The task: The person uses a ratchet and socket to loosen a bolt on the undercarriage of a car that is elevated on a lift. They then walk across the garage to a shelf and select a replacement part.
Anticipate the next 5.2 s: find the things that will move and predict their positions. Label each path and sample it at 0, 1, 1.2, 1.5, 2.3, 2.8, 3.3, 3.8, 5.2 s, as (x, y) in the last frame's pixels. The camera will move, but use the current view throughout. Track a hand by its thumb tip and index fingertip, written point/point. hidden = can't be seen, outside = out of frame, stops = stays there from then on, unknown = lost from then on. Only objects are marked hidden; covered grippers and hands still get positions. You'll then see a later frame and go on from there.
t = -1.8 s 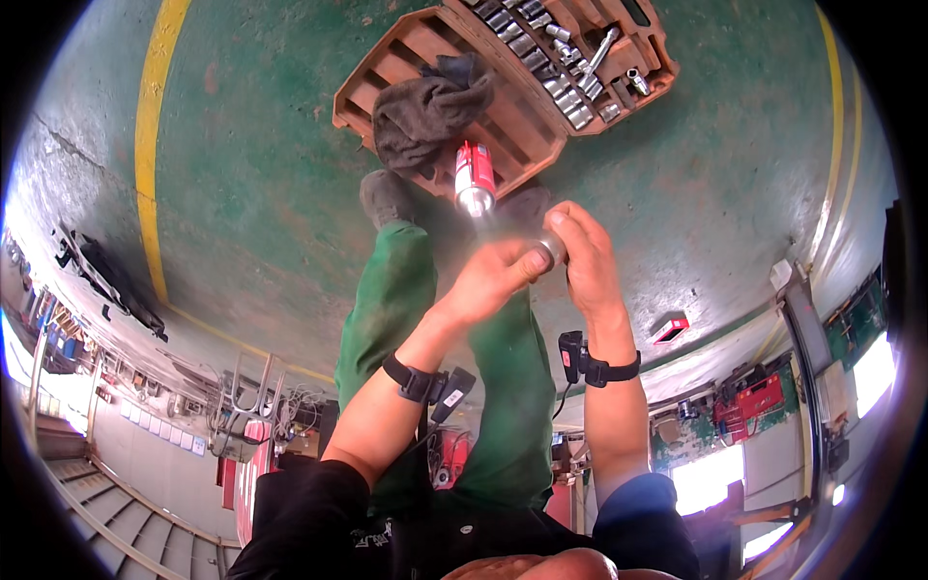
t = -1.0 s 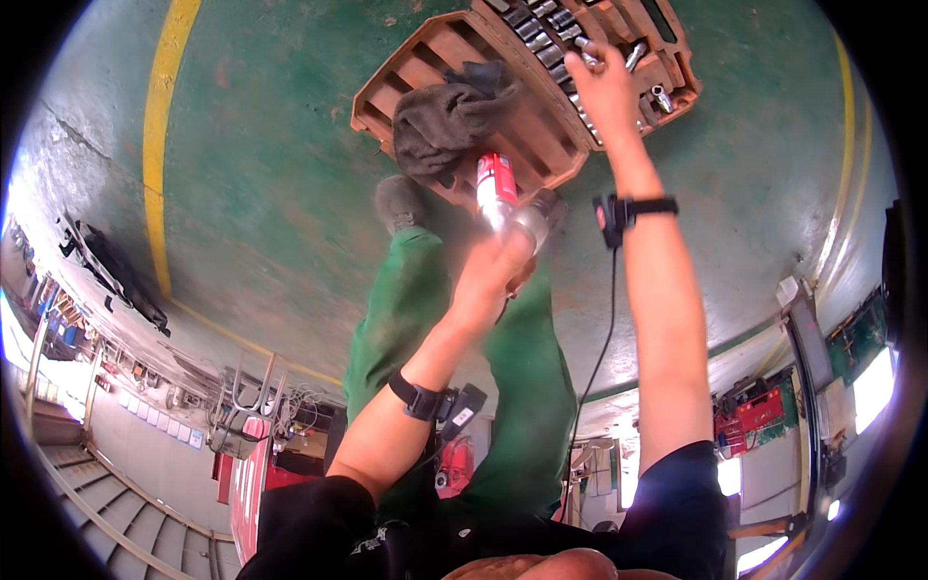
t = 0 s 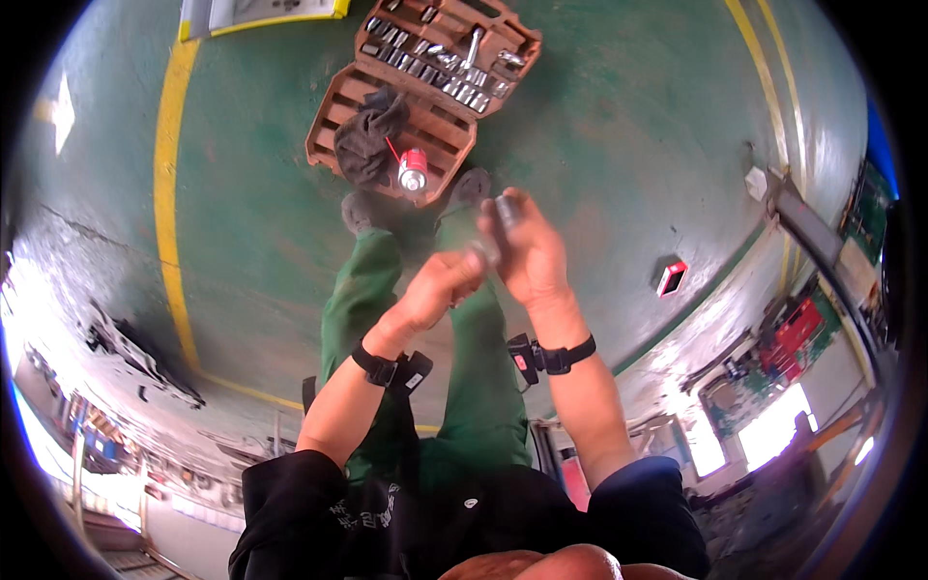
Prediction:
ratchet wrench with black grip: (473, 265) (412, 259) (414, 231) (412, 224) (441, 378) (515, 515) (605, 511) (650, 499) (715, 451)
chrome extension bar: (473, 48) (473, 48) (473, 48) (470, 49) (542, 413) (526, 526) (597, 520) (639, 512) (712, 458)
dark metal socket: (506, 212) (507, 103) hidden hidden hidden (525, 513) (585, 517) (621, 516) (693, 457)
left hand: (473, 254)/(479, 280) (394, 232)/(422, 260) (390, 210)/(424, 234) (397, 200)/(426, 226) (421, 355)/(446, 374) (545, 523)/(502, 493) (623, 515)/(589, 505) (658, 502)/(639, 498) (714, 453)/(711, 450)
right hand: (515, 232)/(511, 195) (494, 99)/(501, 102) (492, 66)/(501, 63) (469, 59)/(488, 62) (534, 439)/(527, 414) (514, 531)/(505, 513) (585, 527)/(576, 517) (622, 518)/(620, 513) (692, 460)/(695, 456)

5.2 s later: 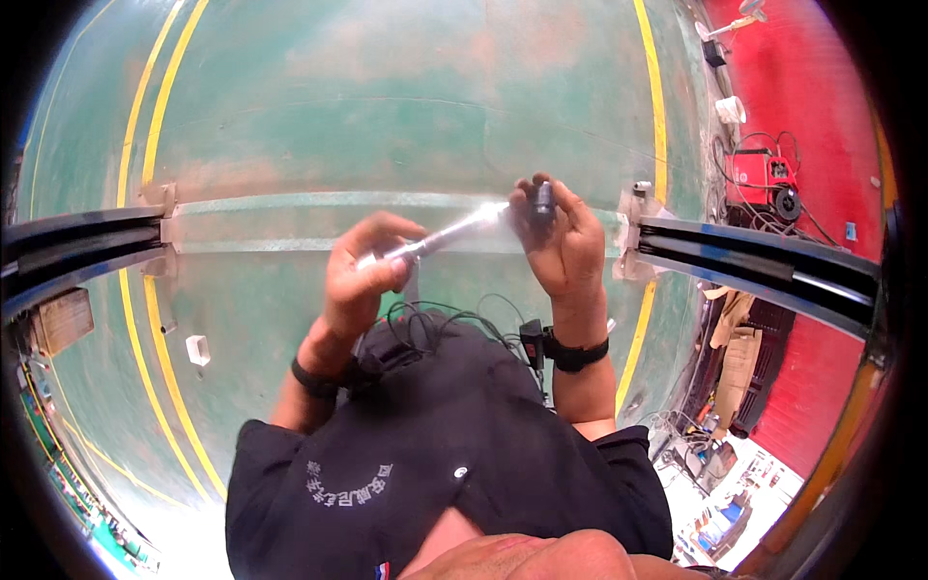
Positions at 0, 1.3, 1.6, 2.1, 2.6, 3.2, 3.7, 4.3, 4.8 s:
ratchet wrench with black grip: (389, 271) outside outside outside outside hidden hidden hidden hidden
chrome extension bar: (447, 235) outside outside outside hidden hidden hidden hidden hidden
dark metal socket: (541, 200) outside outside outside hidden hidden hidden hidden hidden
left hand: (401, 268)/(419, 241) outside outside outside unknown
right hand: (563, 188)/(540, 182) outside outside outside outside unknown

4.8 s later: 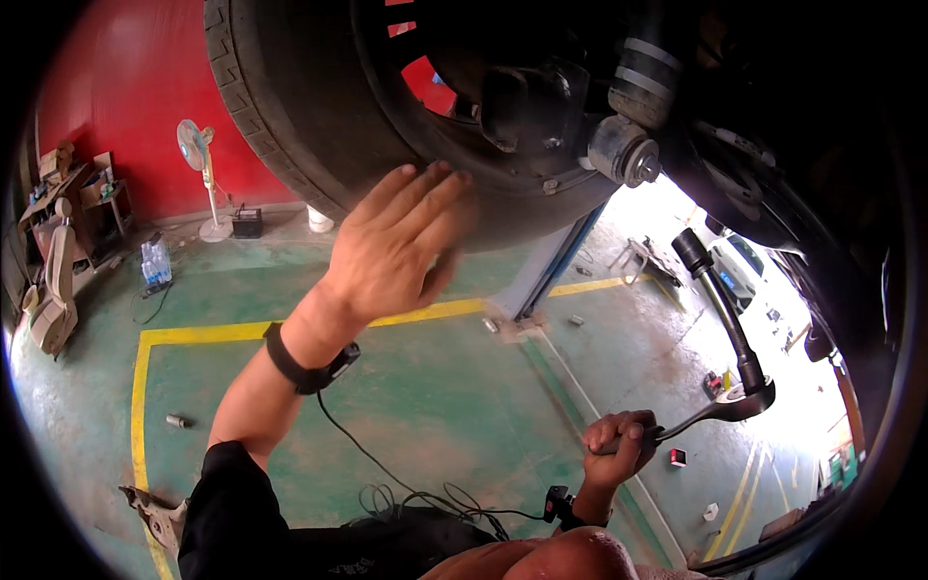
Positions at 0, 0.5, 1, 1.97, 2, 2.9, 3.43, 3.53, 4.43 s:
ratchet wrench with black grip: (692, 420) (751, 404) (798, 257) (721, 180) (721, 181) (725, 123) (707, 111) (704, 94) (697, 148)
chrome extension bar: (728, 319) (808, 259) hidden hidden hidden hidden hidden hidden hidden
dark metal socket: (692, 252) (769, 180) hidden hidden hidden hidden hidden hidden hidden
left hand: (450, 244)/(467, 202) (475, 227)/(492, 182) (473, 231)/(485, 188) (476, 232)/(487, 188) (477, 232)/(488, 188) (475, 235)/(487, 187) (473, 230)/(483, 186) (475, 229)/(485, 187) (474, 234)/(488, 198)
right hand: (636, 424)/(627, 426) (706, 408)/(677, 410) (779, 266)/(742, 275) (748, 119)/(714, 144) (748, 121)/(715, 147) (732, 59)/(712, 86) (716, 37)/(693, 66) (714, 22)/(689, 50) (720, 81)/(695, 106)

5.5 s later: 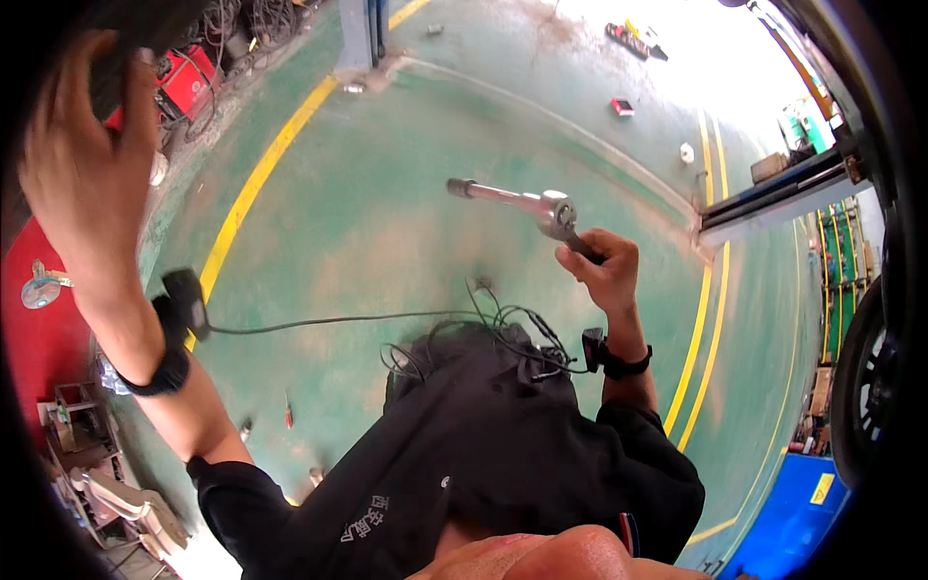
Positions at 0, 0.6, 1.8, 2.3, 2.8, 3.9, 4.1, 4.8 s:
ratchet wrench with black grip: (568, 235) (608, 188) (671, 147) (668, 69) (658, 41) (633, 0) outside outside
chrome extension bar: (508, 197) (574, 189) (574, 19) outside outside outside outside outside
dark metal socket: (461, 188) hidden (574, 27) outside outside hidden hidden hidden
left hand: (220, 67)/(204, 26) (562, 205)/(552, 188) (575, 21)/(576, 26) outside outside outside outside outside
right hand: (565, 250)/(577, 262) (622, 181)/(587, 190) (669, 136)/(671, 141) (658, 63)/(661, 65) (652, 39)/(654, 42) outside/(632, 1) outside outside

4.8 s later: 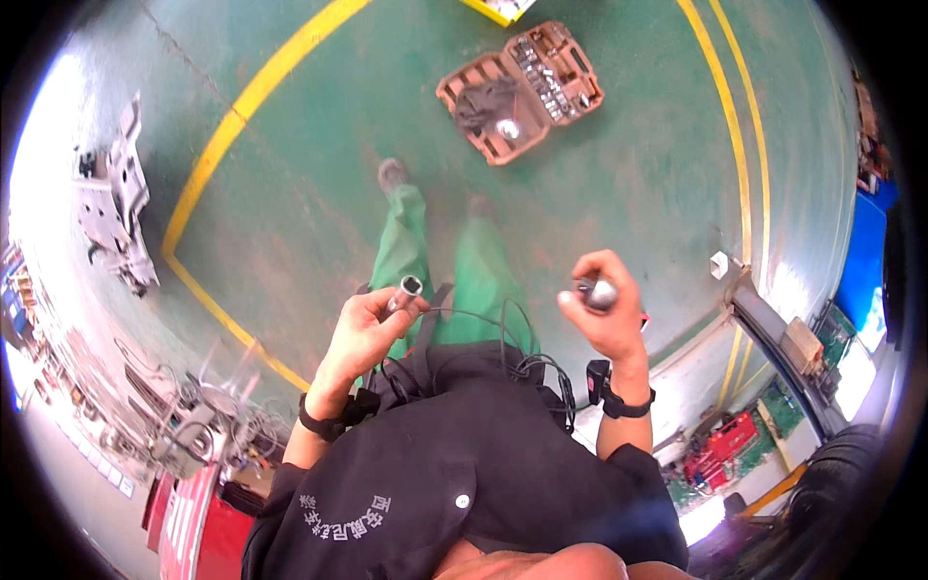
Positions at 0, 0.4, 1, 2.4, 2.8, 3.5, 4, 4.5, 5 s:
ratchet wrench with black grip: (603, 299) (654, 261) outside hidden hidden hidden hidden hidden hidden
chrome extension bar: (402, 297) (227, 151) (103, 135) (63, 150) hidden hidden hidden hidden hidden
dark metal socket: hidden (240, 206) (127, 147) (84, 141) hidden hidden hidden hidden hidden
left hand: (413, 304)/(421, 305) (235, 138)/(263, 161) (95, 122)/(121, 112) (62, 139)/(64, 139) unknown
right hand: (568, 293)/(581, 275) (703, 237)/(696, 248) outside unknown

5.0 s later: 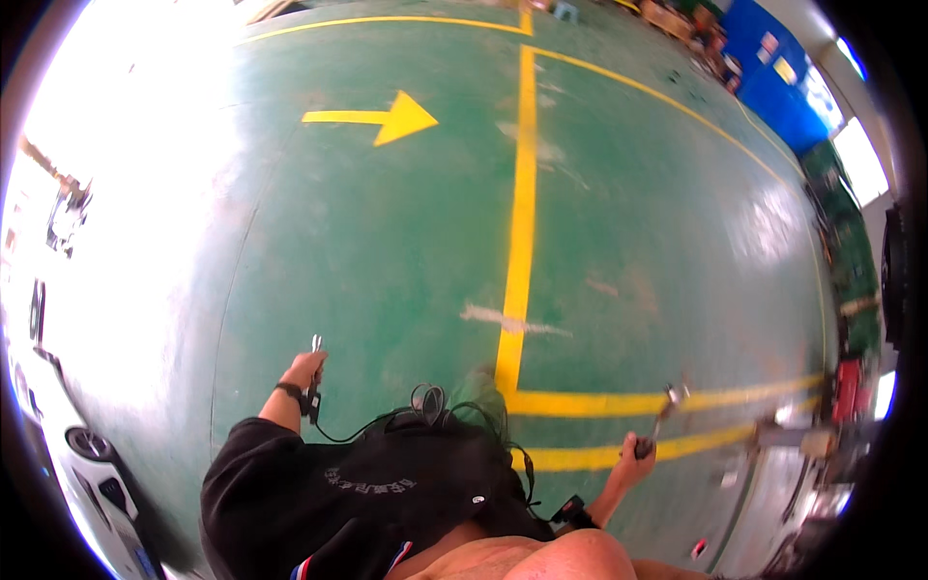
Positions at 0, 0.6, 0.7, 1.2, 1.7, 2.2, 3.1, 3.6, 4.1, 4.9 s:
ratchet wrench with black grip: (658, 422) (677, 144) (680, 115) (672, 86) (679, 49) (664, 25) outside outside stops
chrome extension bar: (316, 352) (369, 294) (368, 297) (442, 109) (500, 90) hidden hidden hidden outside outside
left hand: (326, 352)/(320, 364) (381, 290)/(380, 300) (385, 296)/(386, 304) (448, 108)/(442, 118) (505, 91)/(496, 96) (554, 3)/(551, 2) outside outside outside outside
right hand: (634, 432)/(633, 441) (656, 168)/(657, 182) (653, 145)/(653, 157) (660, 82)/(657, 88) (669, 47)/(667, 50) (658, 25)/(655, 27) outside outside outside outside

